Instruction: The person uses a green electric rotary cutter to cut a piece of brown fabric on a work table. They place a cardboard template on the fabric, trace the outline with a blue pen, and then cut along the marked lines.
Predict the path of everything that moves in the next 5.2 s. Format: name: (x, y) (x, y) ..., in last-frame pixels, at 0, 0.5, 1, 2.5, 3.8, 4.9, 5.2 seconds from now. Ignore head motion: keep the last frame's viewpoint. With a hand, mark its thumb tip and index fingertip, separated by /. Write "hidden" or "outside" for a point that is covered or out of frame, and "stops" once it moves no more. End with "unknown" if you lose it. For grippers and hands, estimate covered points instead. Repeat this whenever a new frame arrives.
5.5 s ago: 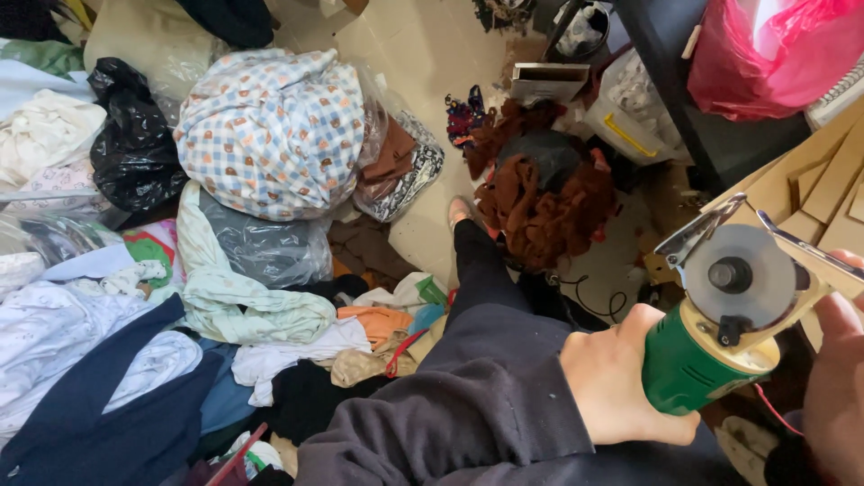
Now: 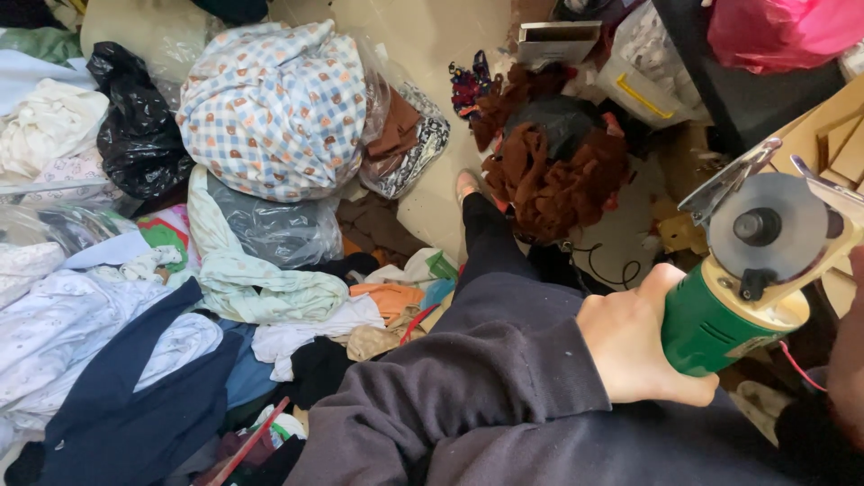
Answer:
green electric rotary cutter: (736, 297) (732, 298) (686, 313) (636, 327) (690, 299) (729, 289) (729, 288)
left hand: (714, 389)/(678, 291) (710, 388)/(675, 289) (660, 407)/(700, 349) (576, 294)/(661, 373) (730, 406)/(703, 347) (716, 364)/(671, 275) (716, 365)/(674, 272)

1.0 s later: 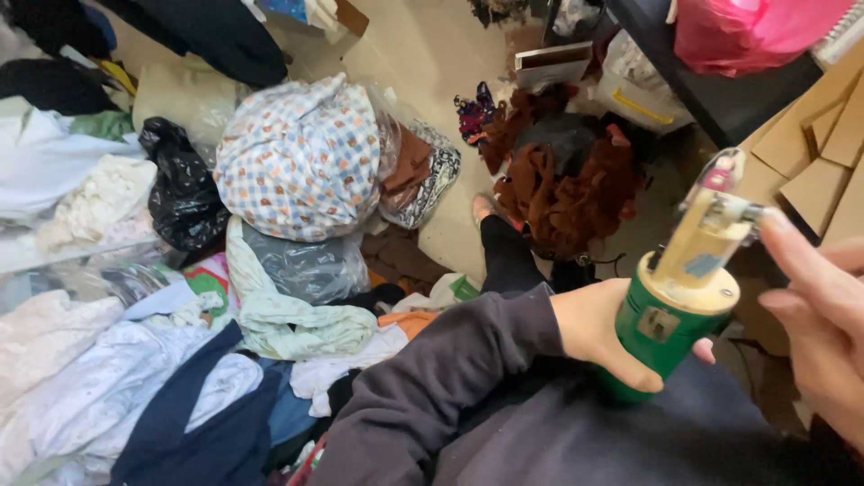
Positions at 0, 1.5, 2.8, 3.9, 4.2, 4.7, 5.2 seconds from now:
green electric rotary cutter: (678, 297) (625, 314) (674, 281) (722, 270) stops
left hand: (659, 392)/(697, 332) (560, 285)/(658, 358) (716, 382)/(699, 330) (715, 347)/(665, 261) stops
right hand: (788, 289)/(796, 223) (739, 288)/(761, 259) (833, 236)/(831, 217) (852, 246)/(833, 230) (841, 248)/(818, 240) (847, 244)/(813, 239) (840, 256)/(819, 239)

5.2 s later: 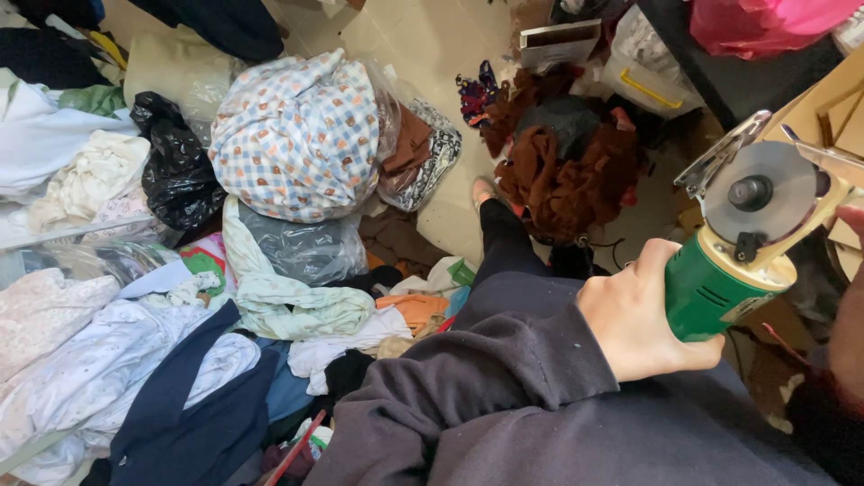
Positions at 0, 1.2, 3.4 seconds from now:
green electric rotary cutter: (730, 263) outside hidden
left hand: (720, 347)/(674, 250) outside/(818, 441) unknown
right hand: (859, 246)/(836, 228) outside/(846, 424) unknown

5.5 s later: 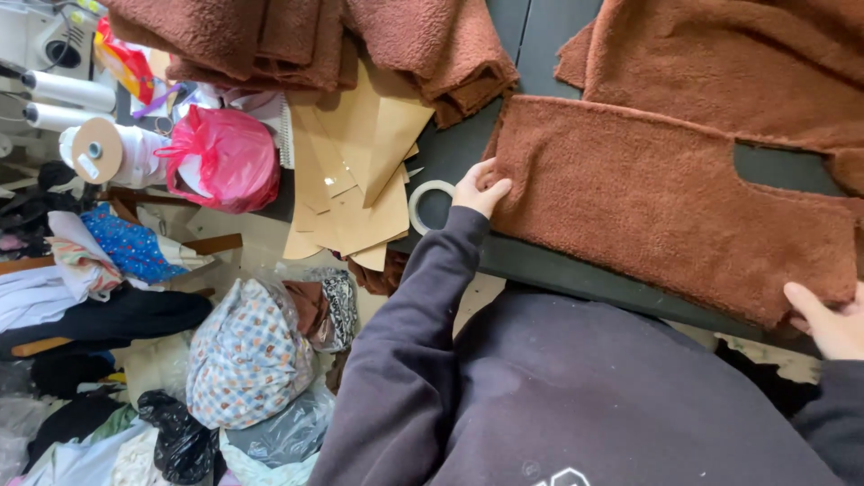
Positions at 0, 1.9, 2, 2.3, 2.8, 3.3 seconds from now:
green electric rotary cutter: hidden outside outside outside (861, 277) outside
large brown fleece sheet: (729, 68) (729, 68) (729, 68) (729, 68) (729, 68) outside
cut brown fleece panel: (661, 209) outside stops
left hand: (510, 184)/(499, 160) (453, 46)/(450, 26) (505, 58)/(505, 45) (726, 141)/(726, 135) (861, 143)/outside (835, 174)/(806, 153)

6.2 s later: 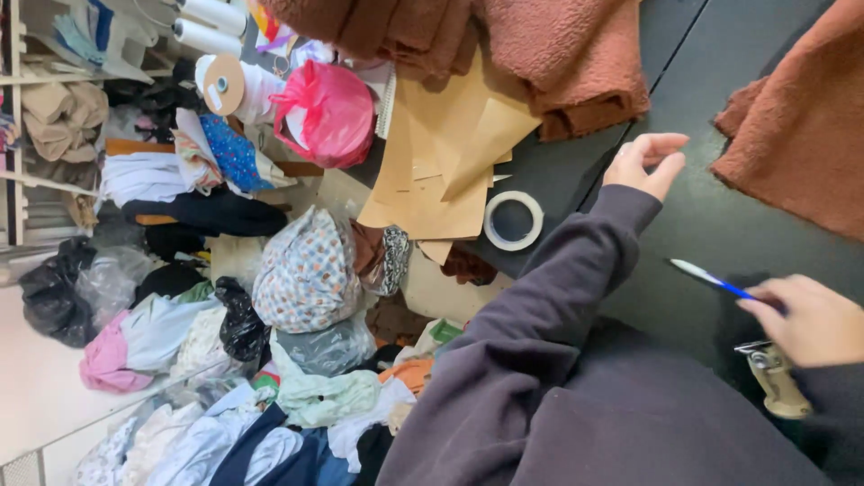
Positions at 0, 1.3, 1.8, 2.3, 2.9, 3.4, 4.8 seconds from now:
blue pen with white cap: (722, 285) hidden hidden hidden (579, 206) stops
large brown fleece sheet: (803, 135) outside outside outside outside (861, 174) (792, 212)
left hand: (686, 158)/(683, 139) (546, 169)/(580, 170) outside outside (650, 270)/(638, 245) (630, 124)/(644, 124) (578, 192)/(567, 182)

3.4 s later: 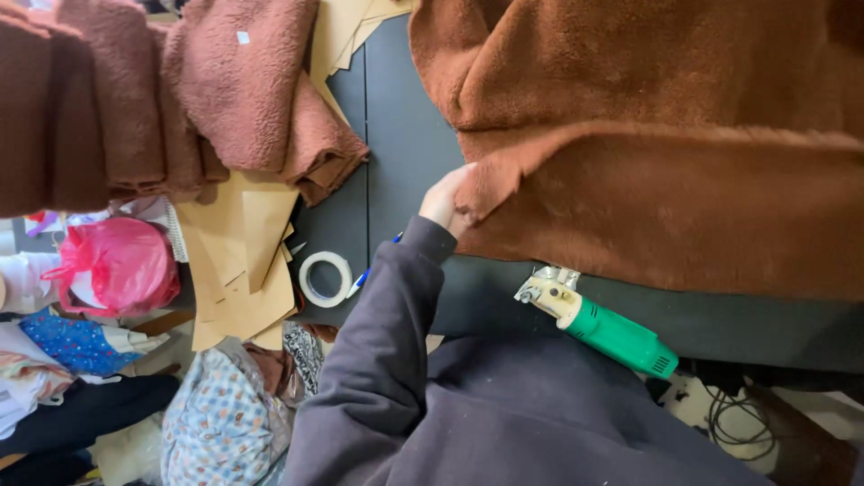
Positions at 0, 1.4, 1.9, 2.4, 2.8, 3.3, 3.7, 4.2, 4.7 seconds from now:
blue pen with white cap: (365, 277) (365, 277) (365, 277) (365, 277) (298, 310) (351, 277) (130, 381) (197, 320) (194, 318)
large brown fleece sheet: (655, 155) (631, 197) (644, 204) (574, 192) stops
long cardboard template: hidden hidden hidden hidden hidden hidden hidden (295, 223) (260, 273)
bunch of cardboard pattern pieces: (240, 257) (240, 257) (240, 257) (240, 257) (240, 257) (240, 257) (222, 275) (229, 245) (200, 264)
left hand: (464, 170)/(478, 166) (446, 239)/(435, 233) (444, 247)/(431, 239) (420, 282)/(408, 277) (374, 307)/(371, 310) (317, 316)/(315, 313) (302, 301)/(308, 294) (304, 272)/(312, 269) (257, 323)/(268, 324)

